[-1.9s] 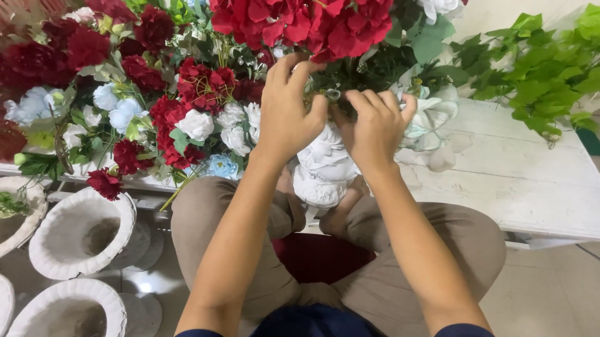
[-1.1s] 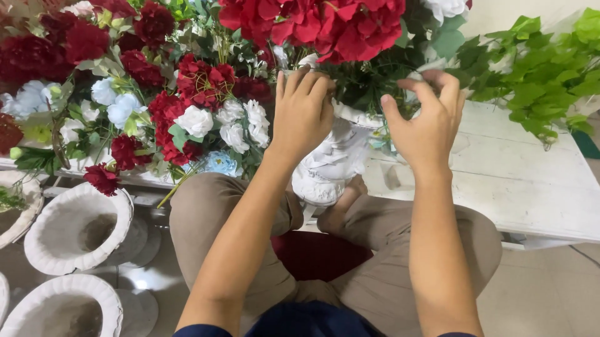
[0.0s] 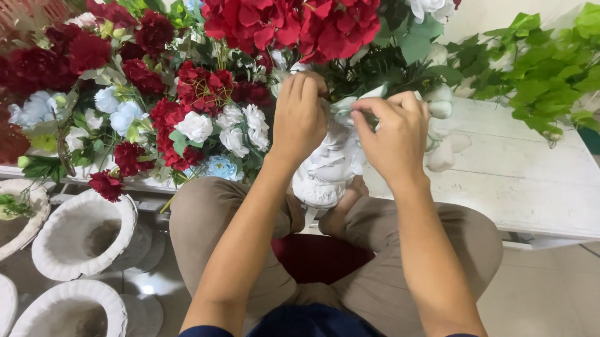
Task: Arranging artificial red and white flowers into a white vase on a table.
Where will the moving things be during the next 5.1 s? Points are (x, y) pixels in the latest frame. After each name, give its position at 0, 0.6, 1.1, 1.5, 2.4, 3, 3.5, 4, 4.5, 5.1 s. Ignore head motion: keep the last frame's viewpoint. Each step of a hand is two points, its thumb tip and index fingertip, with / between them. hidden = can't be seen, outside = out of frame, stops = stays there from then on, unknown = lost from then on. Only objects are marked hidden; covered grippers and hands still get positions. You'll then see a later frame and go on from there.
left hand: (314, 94)/(323, 91) (318, 78)/(309, 75) (343, 105)/(321, 74) (314, 104)/(333, 93) (375, 139)/(354, 98) (331, 117)/(346, 102) (350, 114)/(348, 95) (357, 106)/(344, 88) stops
right hand: (356, 111)/(355, 107) (323, 136)/(321, 137) (339, 153)/(323, 156) (386, 120)/(380, 117) (375, 137)/(363, 103) (373, 137)/(370, 111) (350, 122)/(359, 121) (353, 118)/(351, 113) stops

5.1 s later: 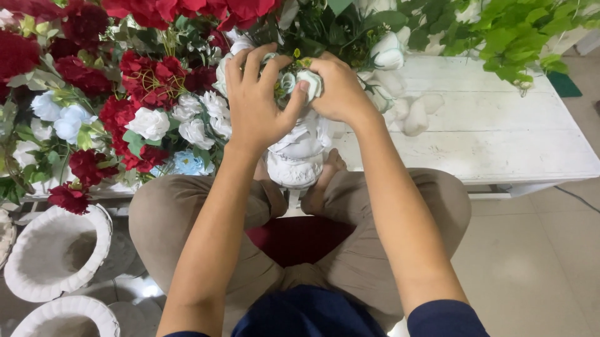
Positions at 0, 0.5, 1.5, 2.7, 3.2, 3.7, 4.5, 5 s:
left hand: (304, 83)/(289, 63) (302, 85)/(286, 55) (417, 248)/(437, 231) (293, 78)/(292, 54) (307, 88)/(285, 86) (318, 103)/(307, 75) (307, 110)/(290, 73) (318, 121)/(319, 103)
right hand: (310, 91)/(310, 90) (309, 91)/(304, 80) (300, 100)/(291, 77) (301, 96)/(297, 65) (352, 83)/(351, 77) (338, 79)/(325, 78) (307, 115)/(316, 83) (339, 68)/(348, 67)

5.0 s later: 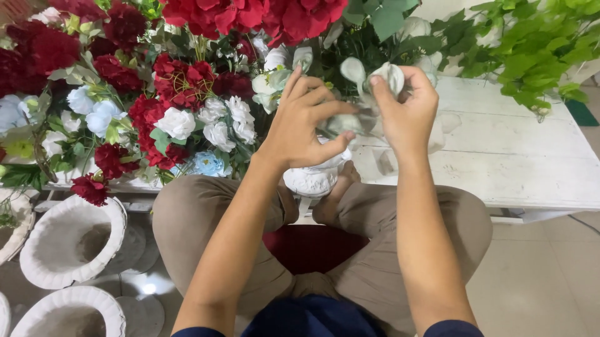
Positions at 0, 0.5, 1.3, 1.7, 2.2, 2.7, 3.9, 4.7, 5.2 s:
left hand: (349, 129)/(349, 112) (325, 108)/(325, 99) (339, 121)/(342, 106) (325, 125)/(331, 119) (327, 117)/(324, 126) (342, 126)/(345, 112) (358, 128)/(360, 102) (344, 123)/(347, 106) (334, 116)/(330, 113)
right hand: (370, 80)/(379, 80) (332, 128)/(347, 99) (357, 128)/(354, 115) (376, 107)/(368, 103) (353, 119)/(355, 115) (368, 119)/(354, 99) (368, 111)/(376, 103) (346, 114)/(346, 108) (364, 112)/(376, 107)

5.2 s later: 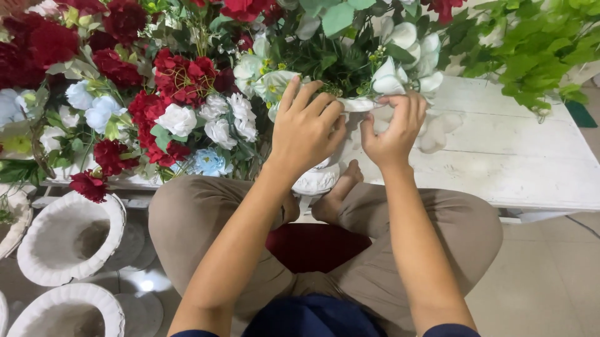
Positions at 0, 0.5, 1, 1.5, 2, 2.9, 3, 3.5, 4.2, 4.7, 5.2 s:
left hand: (341, 115)/(336, 112) (338, 108)/(335, 112) (325, 104)/(327, 109) (330, 119)/(330, 111) (341, 119)/(342, 82) (299, 121)/(338, 105) (306, 109)/(342, 96) (307, 100)/(321, 83) (303, 118)/(334, 118) (317, 107)/(326, 79) (332, 138)/(341, 124)
right hand: (370, 111)/(382, 106) (365, 109)/(376, 105) (366, 113)/(374, 121) (371, 117)/(388, 125) (372, 123)/(363, 124) (354, 92)/(350, 91) (346, 97)/(341, 98) (338, 110)/(346, 100) (364, 76)/(371, 77) (327, 133)/(343, 89) (356, 96)/(381, 74)

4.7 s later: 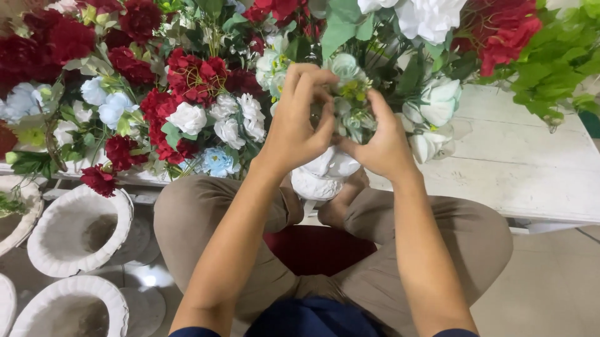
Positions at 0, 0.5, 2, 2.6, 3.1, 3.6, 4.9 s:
white vase with flower arrangement: (327, 161) (327, 161) (327, 161) (327, 161) (327, 161) (342, 159) (342, 153)
left hand: (327, 110)/(338, 82) (341, 141)/(351, 127) (342, 125)/(346, 103) (367, 129)/(369, 88) (392, 140)/(389, 87) (397, 134)/(406, 101) (349, 115)/(349, 108)
right hand: (336, 136)/(354, 92) (367, 100)/(393, 78) (376, 107)/(378, 100) (385, 111)/(389, 87) (421, 151)/(409, 155) (379, 133)/(389, 125) (363, 114)/(380, 111)

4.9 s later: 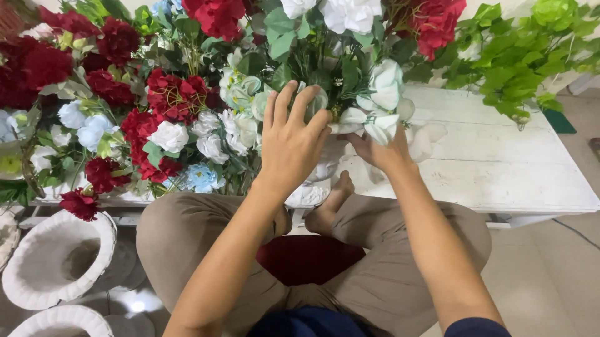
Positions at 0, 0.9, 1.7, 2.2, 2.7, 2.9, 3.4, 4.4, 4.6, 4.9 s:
left hand: (323, 127)/(322, 120) (326, 138)/(333, 118) (338, 141)/(338, 128) (325, 122)/(322, 123) (346, 139)/(346, 113) (329, 144)/(334, 125) (329, 136)/(348, 137) (302, 145)/(328, 137) (308, 149)/(332, 144) (325, 145)/(327, 154)
right hand: (337, 125)/(354, 122) (347, 135)/(355, 143) (336, 135)/(361, 124) (373, 135)/(393, 100) (350, 147)/(346, 139) (363, 145)/(364, 127) (355, 131)/(367, 112) (386, 119)/(394, 104) (388, 114)/(400, 102) (353, 131)/(379, 110)

